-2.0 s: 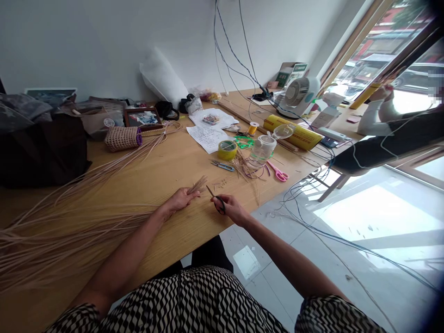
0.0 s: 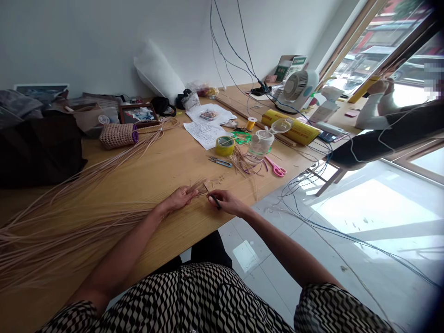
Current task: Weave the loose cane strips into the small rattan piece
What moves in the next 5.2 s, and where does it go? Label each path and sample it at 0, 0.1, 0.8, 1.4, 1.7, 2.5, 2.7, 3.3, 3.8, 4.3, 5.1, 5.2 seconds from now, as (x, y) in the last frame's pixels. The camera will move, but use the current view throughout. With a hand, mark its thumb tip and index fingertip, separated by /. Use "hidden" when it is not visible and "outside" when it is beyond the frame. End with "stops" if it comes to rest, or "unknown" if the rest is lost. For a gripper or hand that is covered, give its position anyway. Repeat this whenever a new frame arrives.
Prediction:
left hand: (200, 191)/(191, 198) (200, 191)/(191, 198) (200, 190)/(191, 198) (201, 192)/(193, 199) (201, 193)/(191, 199) (201, 192)/(192, 199) (201, 193)/(192, 200) (201, 193)/(195, 201) (202, 193)/(201, 199) (202, 194)/(198, 201) (201, 193)/(193, 199) (201, 191)/(191, 199)

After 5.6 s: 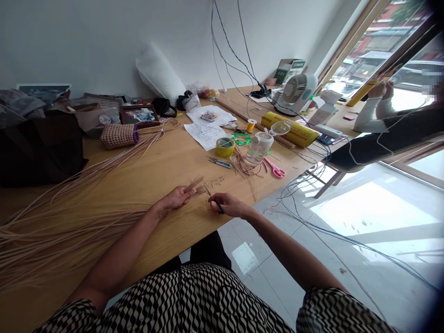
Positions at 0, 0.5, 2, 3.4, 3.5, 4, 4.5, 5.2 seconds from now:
left hand: (199, 189)/(190, 197) (198, 190)/(191, 197) (199, 192)/(191, 198) (195, 187)/(190, 197) (193, 185)/(190, 197) (197, 189)/(189, 201) (198, 190)/(195, 201) (198, 190)/(197, 202)

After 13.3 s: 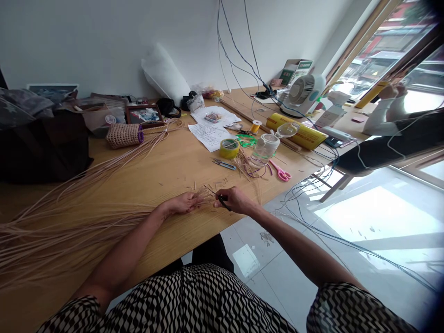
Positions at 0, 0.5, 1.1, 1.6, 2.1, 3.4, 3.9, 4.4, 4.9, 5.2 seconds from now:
black-handled scissors: (221, 199) (222, 199) (223, 197) (216, 186) (215, 178) (219, 195) (230, 194) (234, 201) (214, 213) (230, 205)
woven rattan piece with long loose cane strips: (89, 231) (89, 231) (89, 231) (89, 230) (84, 229) (77, 231) (72, 233) (69, 226) (70, 238) (70, 238)
left hand: (206, 198)/(199, 207) (207, 198)/(203, 207) (208, 199)/(199, 208) (206, 198)/(196, 208) (208, 192)/(198, 204) (205, 195)/(197, 205) (194, 184)/(196, 196) (193, 189)/(190, 173) (214, 198)/(210, 210) (198, 212)/(200, 200)
right hand: (215, 203)/(218, 203) (216, 204)/(219, 204) (216, 202)/(219, 200) (209, 193)/(208, 186) (212, 183)/(212, 178) (213, 203)/(217, 201) (222, 199)/(225, 194) (224, 206)/(228, 198) (209, 220)/(210, 207) (226, 207)/(225, 199)

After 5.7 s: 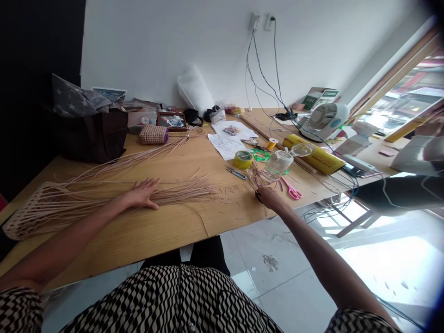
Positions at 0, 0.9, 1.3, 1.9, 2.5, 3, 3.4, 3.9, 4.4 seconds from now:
woven rattan piece with long loose cane strips: (104, 202) (93, 196) (106, 204) (88, 172) (76, 170) (75, 167) (87, 165) (98, 163) (92, 183)
left hand: (157, 207)/(161, 180) (157, 185)/(149, 184) (157, 202)/(157, 203) (129, 155)/(128, 154) (117, 144)/(115, 141) (114, 147)/(117, 146) unknown
right hand: (259, 196)/(257, 197) (267, 196)/(262, 194) (259, 192)/(255, 193) (177, 225)/(170, 223) (215, 176)/(209, 175) (202, 172)/(201, 174) (211, 165)/(208, 164) (221, 172)/(217, 173) (237, 166)/(233, 164)

